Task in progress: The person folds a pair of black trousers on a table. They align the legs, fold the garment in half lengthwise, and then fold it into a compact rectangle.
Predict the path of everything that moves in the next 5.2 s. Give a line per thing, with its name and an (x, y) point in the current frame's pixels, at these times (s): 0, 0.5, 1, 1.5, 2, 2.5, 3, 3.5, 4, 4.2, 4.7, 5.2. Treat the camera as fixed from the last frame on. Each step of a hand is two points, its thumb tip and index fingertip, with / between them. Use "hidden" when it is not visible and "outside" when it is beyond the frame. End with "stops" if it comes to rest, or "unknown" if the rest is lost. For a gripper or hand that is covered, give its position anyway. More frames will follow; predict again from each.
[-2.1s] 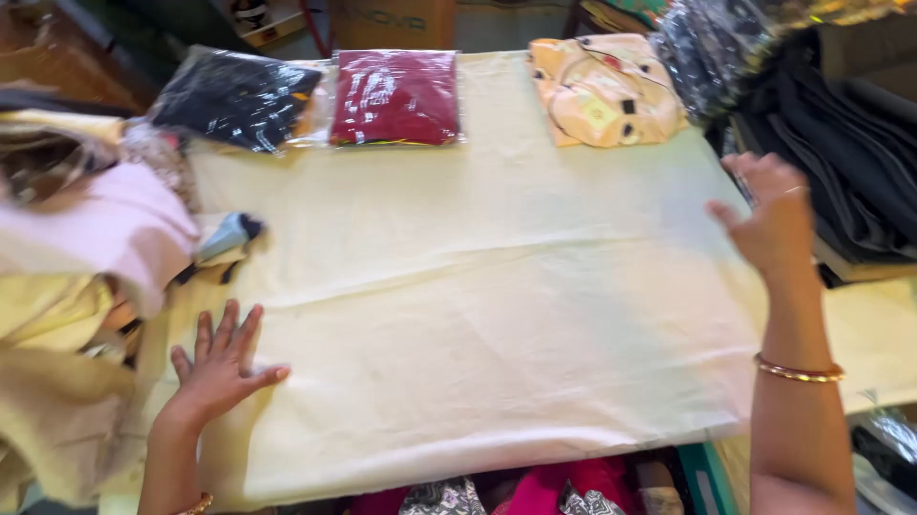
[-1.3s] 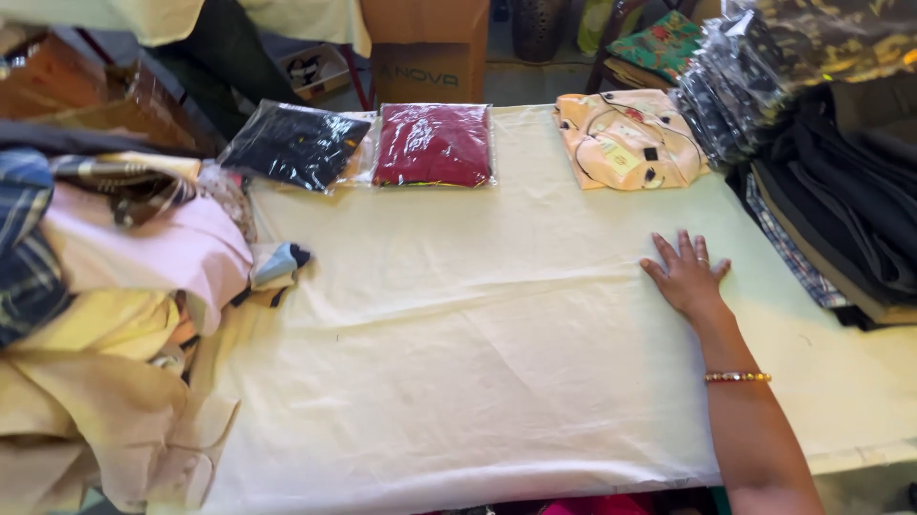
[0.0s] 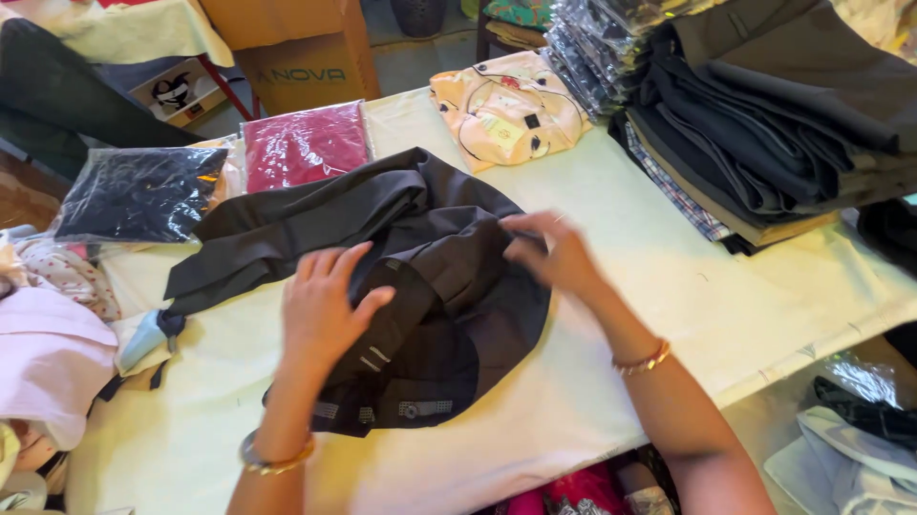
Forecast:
black trousers: (408, 272) (383, 259) (433, 232) (430, 206) (435, 222) (422, 302) (393, 319) (371, 303) (358, 311) (357, 309) stops
left hand: (395, 288)/(375, 248) (443, 333)/(430, 300) (440, 308)/(445, 272) (375, 260)/(367, 210) (290, 215)/(298, 195) (130, 274)/(129, 252) (415, 258)/(418, 229) (478, 200)/(472, 169) (486, 221)/(481, 206) (495, 209)/(474, 173) (502, 230)/(499, 201) (496, 238)/(490, 187)
right hand: (516, 253)/(514, 218) (525, 227)/(533, 218) (593, 206)/(599, 165) (610, 193)/(609, 175) (638, 188)/(629, 178) (608, 208)/(616, 170) (558, 228)/(563, 197) (557, 234)/(548, 183) (537, 251)/(521, 213) (538, 234)/(533, 208) (539, 236)/(538, 219) (555, 226)/(550, 226)

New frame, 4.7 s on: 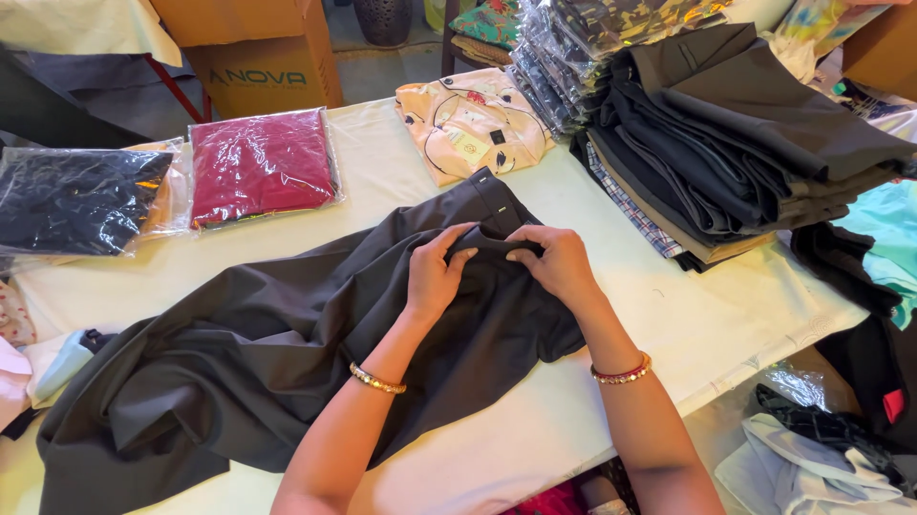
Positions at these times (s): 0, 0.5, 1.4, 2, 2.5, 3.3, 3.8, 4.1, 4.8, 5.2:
black trousers: (322, 336) (322, 340) (323, 341) (314, 333) (340, 336) (332, 339) (356, 353) (377, 335) (411, 327) (412, 327)
left hand: (474, 250)/(471, 221) (468, 258)/(462, 208) (487, 260)/(470, 212) (485, 209)/(461, 166) (504, 211)/(495, 195) (505, 257)/(501, 238) (392, 314)/(377, 283) (287, 349)/(274, 326) (298, 336)/(290, 315) (298, 334)/(279, 318)
right hand: (510, 256)/(510, 239) (527, 248)/(522, 249) (503, 274)/(491, 224) (515, 336)/(495, 323) (520, 246)/(527, 232) (530, 240)/(545, 226) (551, 227)/(566, 206) (590, 202)/(614, 184) (653, 192)/(680, 182) (661, 193)/(690, 182)

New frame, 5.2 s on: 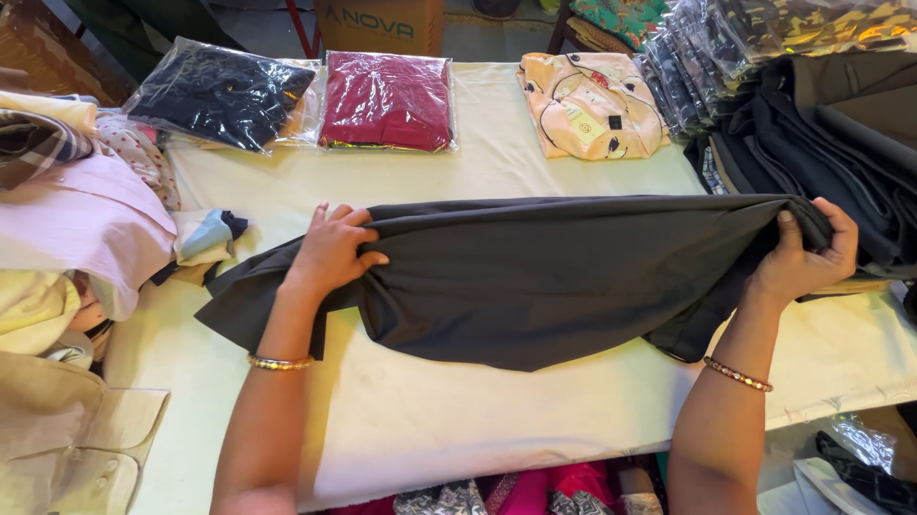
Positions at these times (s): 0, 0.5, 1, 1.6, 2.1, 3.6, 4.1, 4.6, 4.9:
black trousers: (494, 280) (493, 253) (514, 77) (454, 243) (460, 247) (447, 243) (455, 238) (435, 238) (435, 238)
left hand: (385, 262)/(371, 243) (291, 218)/(250, 196) (227, 101)/(203, 88) (244, 297)/(237, 287) (352, 285)/(362, 282) (537, 307)/(563, 285) (550, 311)/(568, 292) (566, 313)/(592, 285) (567, 311)/(594, 283)
right hand: (781, 206)/(818, 201) (780, 188)/(807, 159) (799, 126)/(807, 109) (674, 302)/(671, 292) (667, 267)/(658, 247) (665, 299)/(661, 269) (671, 302)/(673, 279) (567, 198)/(569, 166) (578, 179)/(585, 151)

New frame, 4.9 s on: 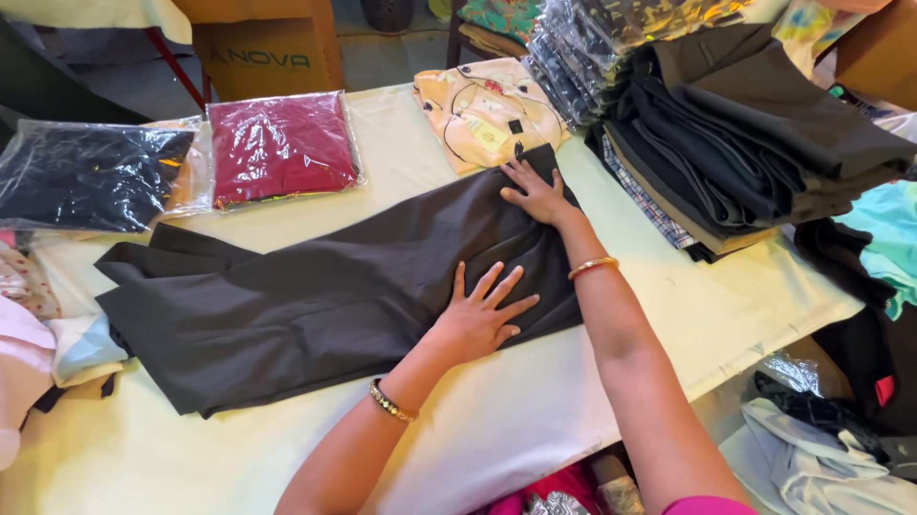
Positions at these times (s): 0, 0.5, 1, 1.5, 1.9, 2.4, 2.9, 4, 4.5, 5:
black trousers: (365, 286) (365, 286) (365, 286) (377, 293) (373, 290) (384, 294) (384, 294) (398, 295) (382, 308) (368, 306)
left hand: (516, 333)/(536, 300) (503, 252)/(506, 226) (472, 249)/(464, 212) (485, 354)/(490, 328) (436, 350)/(459, 332) (498, 348)/(516, 306) (404, 342)/(402, 290) (159, 328)/(169, 306) (75, 365)/(15, 368) (93, 368)/(84, 351)
right hand: (503, 196)/(505, 167) (515, 274)/(521, 229) (533, 274)/(540, 223) (612, 303)/(586, 275) (621, 309)/(605, 293) (520, 271)/(507, 246) (517, 272)/(515, 238) (514, 274)/(511, 240) (517, 278)/(513, 245) (589, 274)/(604, 231)

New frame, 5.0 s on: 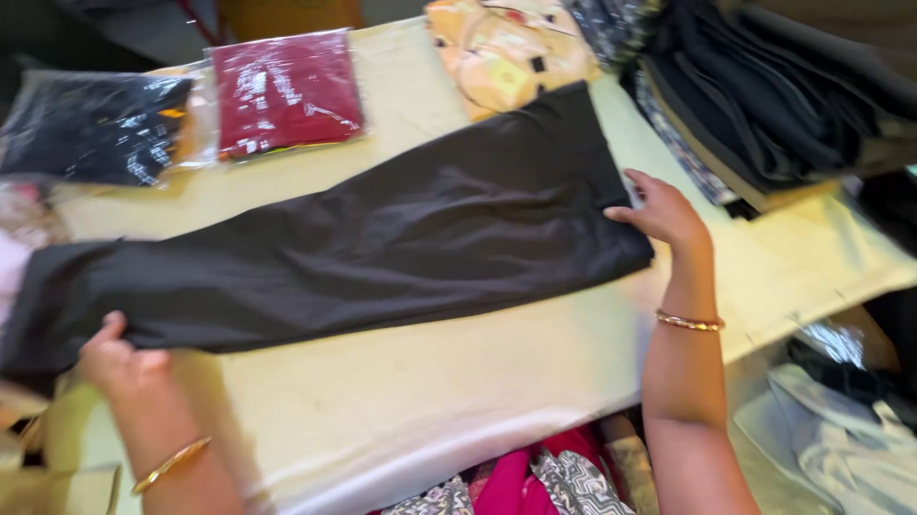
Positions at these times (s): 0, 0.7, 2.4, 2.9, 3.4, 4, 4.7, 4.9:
black trousers: (372, 250) (364, 248) (359, 250) (437, 274) (396, 140) (395, 236) (383, 234) (378, 232)
left hand: (118, 310)/(109, 294) (106, 320)/(100, 308) (73, 298)/(71, 274) unknown
right hand: (608, 216)/(627, 167) (609, 236)/(643, 219) (604, 262)/(624, 212) (848, 106)/(872, 48) (734, 143)/(739, 107) (662, 230)/(673, 204) (425, 305)/(395, 269) (425, 292)/(393, 274)

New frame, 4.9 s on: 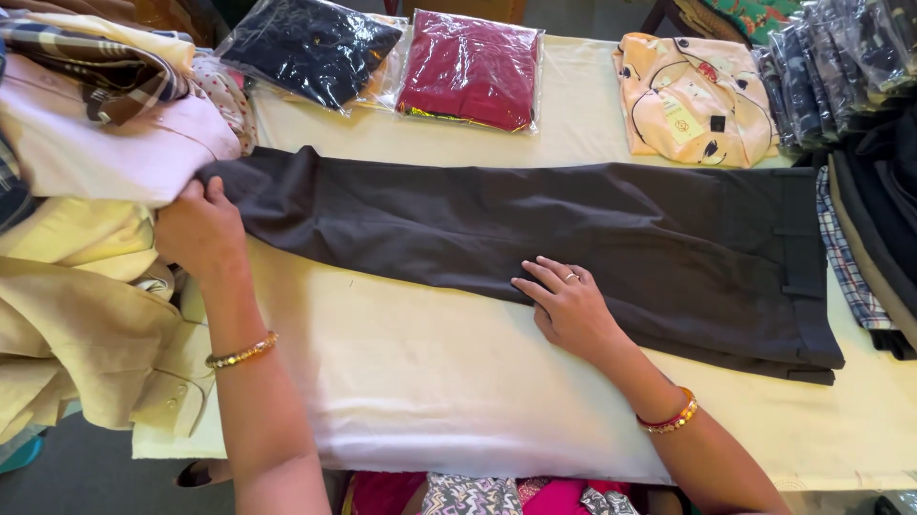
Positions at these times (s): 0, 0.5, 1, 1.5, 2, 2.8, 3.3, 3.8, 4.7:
black trousers: (527, 239) (511, 235) (528, 233) (525, 234) (528, 246) (528, 249) (520, 246) (602, 249) (636, 254)
small light blue, cream and navy garment: hidden hidden hidden hidden hidden hidden hidden (447, 180) (433, 110)
left hand: (220, 184)/(205, 197) (167, 66)/(143, 48) (201, 191)/(188, 157) (260, 262)/(256, 254) (201, 225)/(213, 192) (250, 223)/(218, 226) (189, 212)/(200, 209) (518, 221)/(502, 231) (419, 142)/(413, 131)
right hand: (537, 310)/(516, 281) (547, 308)/(518, 264) (548, 302)/(529, 283) (543, 299)/(536, 295) (558, 287)/(554, 269) (558, 284)/(550, 269) (565, 273)/(559, 266) (622, 237)/(616, 231) (596, 257)/(598, 238)

